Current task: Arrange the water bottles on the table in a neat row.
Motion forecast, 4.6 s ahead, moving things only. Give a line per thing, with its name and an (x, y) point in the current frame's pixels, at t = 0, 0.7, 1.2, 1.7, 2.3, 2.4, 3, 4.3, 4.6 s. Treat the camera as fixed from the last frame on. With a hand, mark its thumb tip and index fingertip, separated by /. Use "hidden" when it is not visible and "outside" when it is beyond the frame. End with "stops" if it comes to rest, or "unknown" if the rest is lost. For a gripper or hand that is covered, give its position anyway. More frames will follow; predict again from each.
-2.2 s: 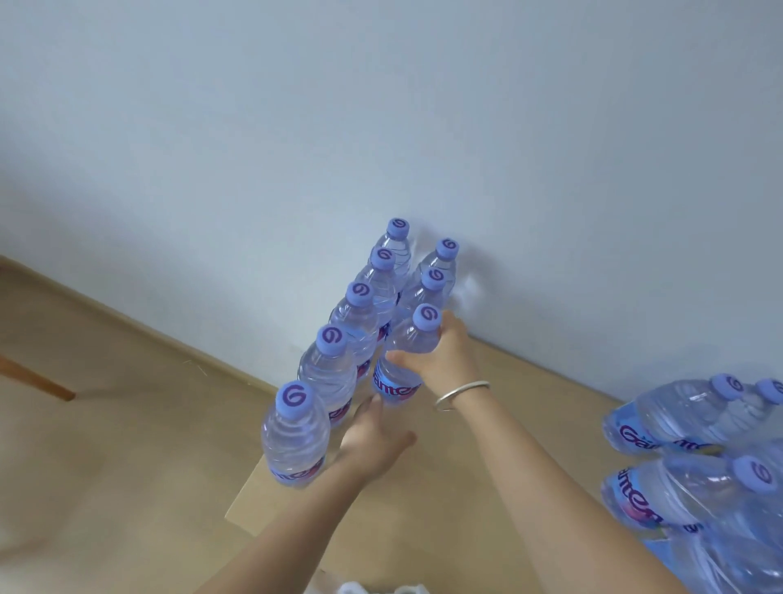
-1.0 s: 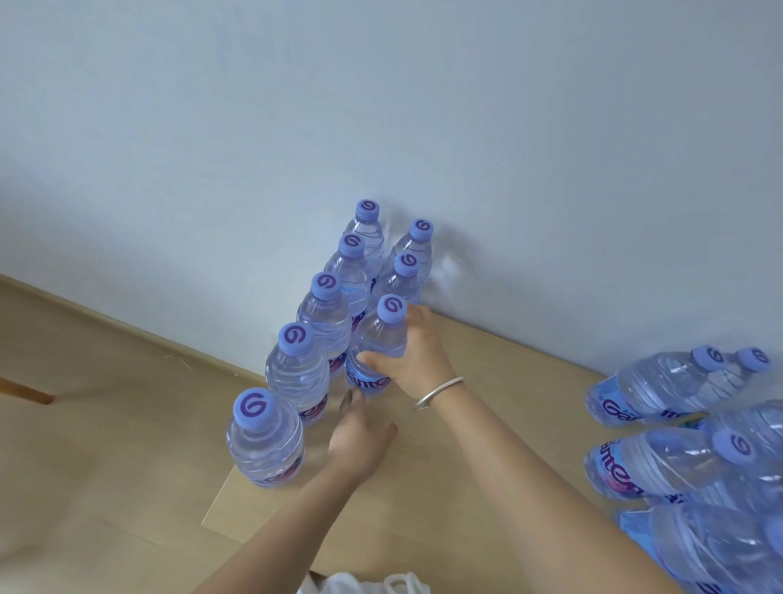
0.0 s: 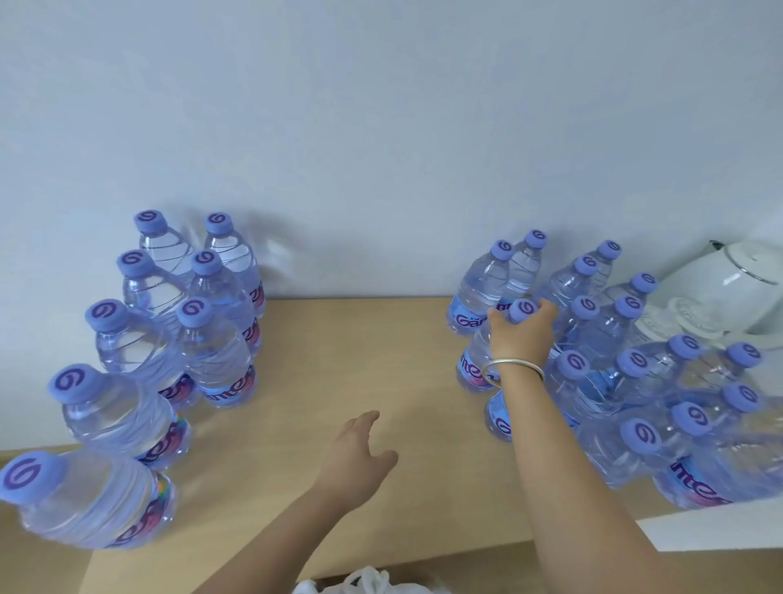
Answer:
clear water bottle with blue cap: (492, 347) (337, 366) (239, 400) (199, 414) (197, 411) (194, 412) (200, 410) stops
clear water bottle with blue cap: (548, 388) (548, 388) (548, 388) (548, 388) (548, 388) (548, 388) (548, 388) (367, 421) (279, 463)
left hand: (393, 444)/(376, 403) (347, 454)/(329, 411) (273, 466)/(238, 434) (246, 488)/(204, 452) (252, 480)/(201, 445) (251, 481)/(200, 447) (393, 471)/(368, 425) (382, 542)/(366, 494) (295, 584)/(284, 523)
right hand: (495, 307)/(529, 300) (297, 326)/(345, 289) (179, 402)/(223, 376) (161, 427)/(182, 375) (164, 431)/(177, 363) (163, 431)/(178, 365) (415, 363)/(427, 335) (336, 430)/(361, 377) (214, 511)/(258, 412)

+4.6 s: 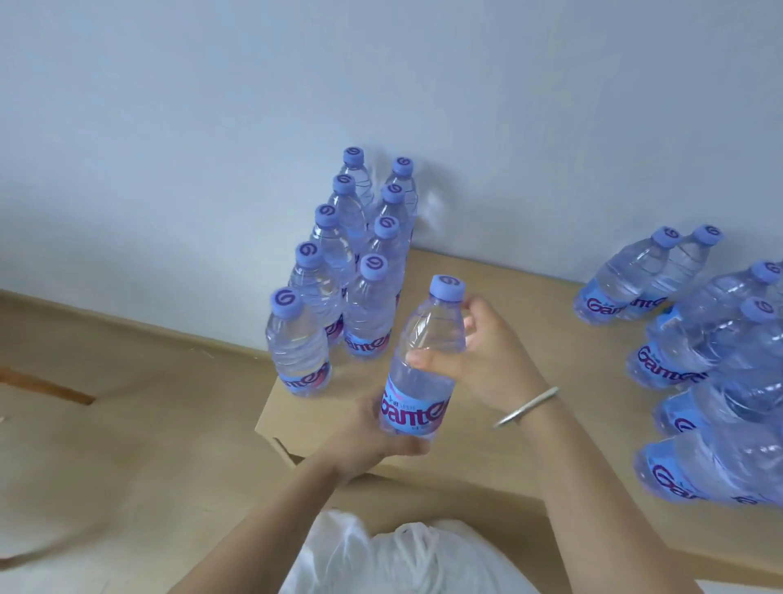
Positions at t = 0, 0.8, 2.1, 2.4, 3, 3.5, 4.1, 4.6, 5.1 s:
clear water bottle with blue cap: (423, 361) (352, 355) stops
clear water bottle with blue cap: (710, 465) (710, 465) (703, 459) (699, 452) (580, 326) (512, 282) (445, 237) (431, 222) (435, 211)
left hand: (426, 452)/(420, 408) (363, 431)/(347, 392) (546, 467)/(544, 447) (560, 465)/(554, 442) (576, 392)/(559, 354) (527, 351)/(504, 321) (465, 289)/(434, 272) (449, 279)/(416, 262) (442, 275)/(421, 254)
right hand: (403, 358)/(431, 307) (321, 365)/(354, 324) (754, 419)/outside (704, 418)/(766, 425) (616, 286)/(636, 270) (526, 247)/(534, 233) (432, 232)/(451, 203) (421, 228)/(440, 192) (437, 223)/(463, 191)

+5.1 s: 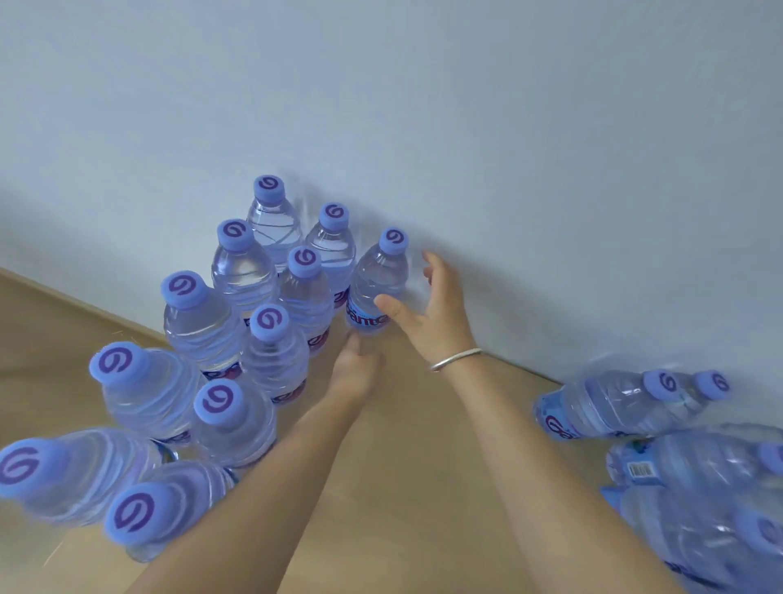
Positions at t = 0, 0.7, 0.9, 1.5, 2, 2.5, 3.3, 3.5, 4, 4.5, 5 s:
clear water bottle with blue cap: (602, 405) (583, 405) (526, 409) (448, 428) (416, 410) (364, 354) (364, 326) stops
clear water bottle with blue cap: (685, 397) (685, 397) (685, 397) (685, 397) (685, 397) (685, 397) (685, 397) (685, 397) (650, 407) (601, 423) (444, 474)
left hand: (378, 357)/(361, 319) (430, 467)/(414, 408) (476, 482)/(437, 382) (430, 565)/(412, 452) (408, 512)/(402, 452) (356, 424)/(350, 383) (363, 404)/(338, 366) (384, 435)/(360, 391) (428, 456)/(418, 404) (451, 483)/(431, 407) outside/(418, 531)
right hand: (373, 303)/(422, 259) (575, 382)/(621, 386) (533, 376)/(582, 366) (434, 403)/(447, 368) (401, 371)/(432, 379) (351, 352)/(384, 328) (369, 337)/(400, 298) (572, 338)/(595, 327) (656, 382)/(712, 393) (626, 383)/(674, 399) (467, 435)/(485, 379)

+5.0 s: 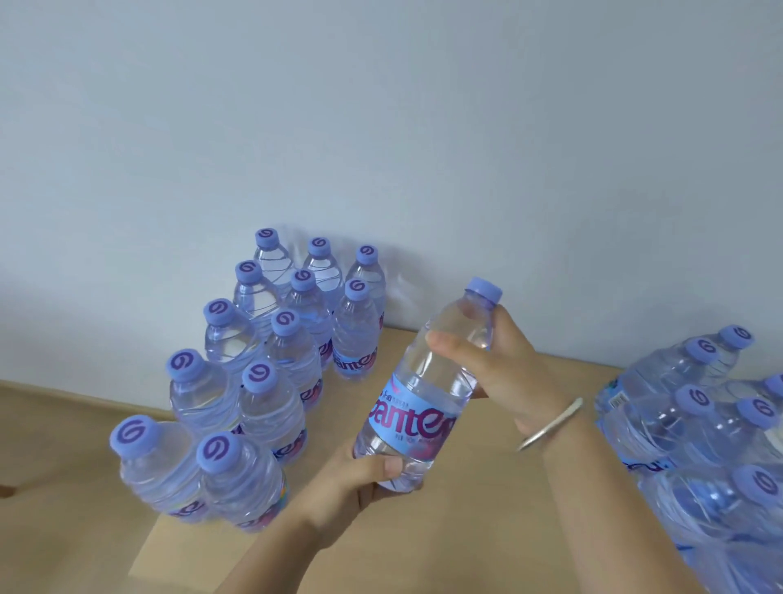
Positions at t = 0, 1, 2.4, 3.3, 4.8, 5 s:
clear water bottle with blue cap: (427, 387) (344, 380) (347, 358) stops
clear water bottle with blue cap: (651, 429) (651, 429) (627, 430) (591, 425) (332, 419) (330, 420)
left hand: (406, 479)/(423, 446) (376, 464)/(349, 421) (467, 493)/(461, 451) (504, 479)/(492, 433) (357, 504)/(315, 458) (355, 499)/(326, 463)
right hand: (427, 338)/(442, 317) (334, 391)/(346, 346) (660, 384)/(695, 366) (613, 383)/(635, 393) (314, 437)/(319, 372) (315, 443)/(320, 380)

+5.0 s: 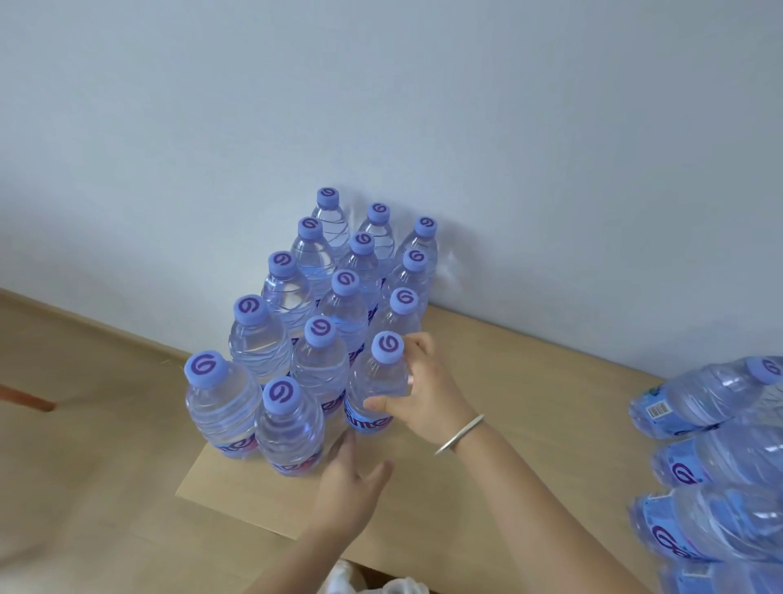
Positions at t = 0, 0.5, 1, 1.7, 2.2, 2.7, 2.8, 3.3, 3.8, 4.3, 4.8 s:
clear water bottle with blue cap: (707, 524) (707, 524) (707, 524) (691, 508) (527, 513) (385, 492) (381, 476) (354, 447) stops
clear water bottle with blue cap: outside outside outside outside outside outside outside outside outside outside (739, 583)
left hand: (389, 461)/(361, 423) (382, 454)/(362, 434) (507, 506)/(493, 472) (589, 553)/(570, 501) outside/(516, 563) outside/(368, 532) (361, 593)/(362, 518) (343, 554)/(340, 480) (357, 552)/(341, 472) outside/(461, 533) outside/(609, 578)
right hand: (363, 402)/(372, 343) (359, 402)/(372, 338) (598, 418)/(620, 394) (735, 481)/(760, 483) (554, 478)/(582, 452) (346, 495)/(411, 439) (347, 476)/(410, 423) (318, 452)/(377, 418) (307, 455)/(372, 406) (662, 573)/(685, 568) outside

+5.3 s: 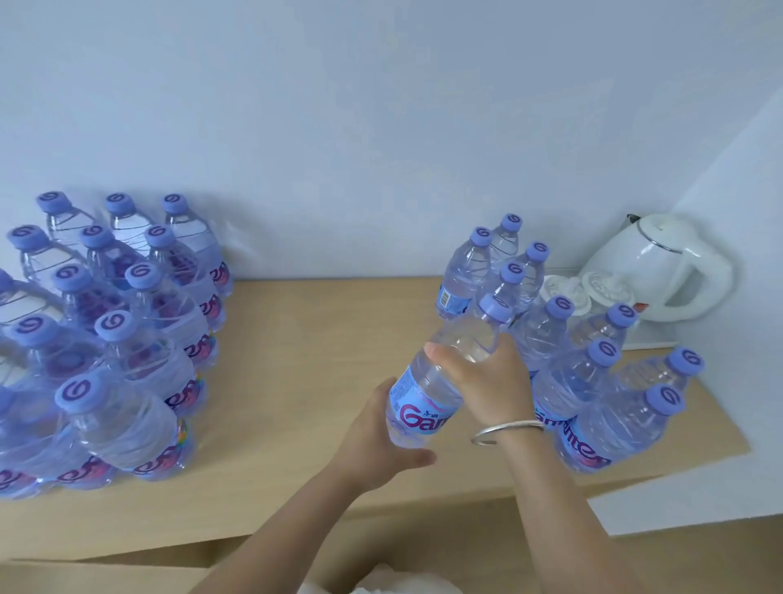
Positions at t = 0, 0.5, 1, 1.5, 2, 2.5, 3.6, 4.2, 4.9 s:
clear water bottle with blue cap: (442, 375) (349, 337) (310, 313) (265, 277) (247, 255) (236, 246) stops
clear water bottle with blue cap: (464, 274) (464, 274) (464, 274) (464, 274) (464, 274) (464, 274) (455, 282) (374, 269) (310, 274)
left hand: (435, 456)/(406, 381) (346, 424)/(346, 394) (313, 386)/(302, 356) (279, 319)/(255, 303) (275, 306)/(260, 297) (276, 291)/(254, 292) (390, 335)/(378, 309) (381, 330)/(353, 292) (318, 350)/(327, 331)
right hand: (426, 340)/(466, 334) (307, 308)/(335, 289) (274, 282)/(298, 266) (235, 261)/(258, 237) (227, 260)/(243, 233) (224, 259)/(247, 229) (461, 246)/(485, 241) (380, 197)/(401, 217) (275, 233)/(311, 227)

